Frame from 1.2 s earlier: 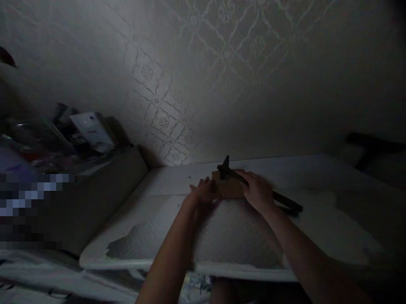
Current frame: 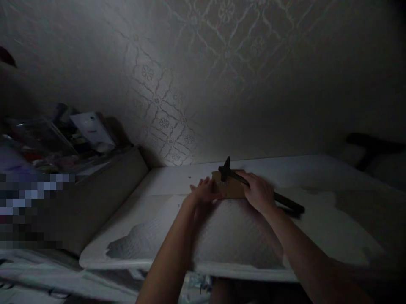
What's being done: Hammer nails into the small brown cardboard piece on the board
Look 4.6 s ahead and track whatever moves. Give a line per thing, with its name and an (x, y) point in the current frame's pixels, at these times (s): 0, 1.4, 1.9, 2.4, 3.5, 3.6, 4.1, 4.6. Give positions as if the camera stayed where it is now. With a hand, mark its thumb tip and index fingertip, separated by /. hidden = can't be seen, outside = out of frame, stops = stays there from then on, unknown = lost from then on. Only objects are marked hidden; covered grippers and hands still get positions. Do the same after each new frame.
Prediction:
black hammer: (263, 190) (259, 189) (264, 189) (276, 190) (287, 194) stops
left hand: (226, 197)/(215, 179) (226, 196)/(215, 179) (226, 197)/(215, 180) (224, 197)/(215, 179) (197, 179)/(193, 174) (196, 181)/(193, 177) (187, 182)/(189, 181) (187, 184)/(188, 183)
right hand: (246, 184)/(235, 173) (242, 184)/(231, 174) (246, 184)/(236, 172) (259, 181)/(252, 169) (272, 184)/(270, 177) (271, 182)/(269, 176) (234, 188)/(230, 182) (235, 189)/(230, 185)

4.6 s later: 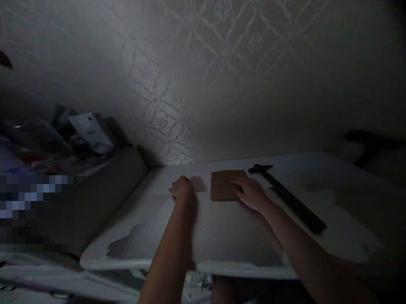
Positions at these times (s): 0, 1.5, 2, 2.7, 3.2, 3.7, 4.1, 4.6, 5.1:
black hammer: (287, 195) (287, 195) (287, 195) (287, 195) (287, 195) (285, 195) (268, 188) (260, 188) (260, 188)
left hand: (187, 184)/(188, 183) (206, 177)/(208, 177) (222, 179)/(222, 180) (225, 183)/(225, 183) (225, 185)/(225, 184) (219, 207)/(211, 179) (219, 201)/(210, 178) (221, 196)/(209, 177) (221, 196)/(210, 177)
right hand: (234, 188)/(230, 184) (231, 191)/(227, 185) (230, 193)/(224, 187) (230, 193)/(224, 187) (255, 181)/(254, 173) (265, 185)/(267, 183) (252, 181)/(247, 174) (242, 184)/(234, 174) (243, 183)/(235, 173)

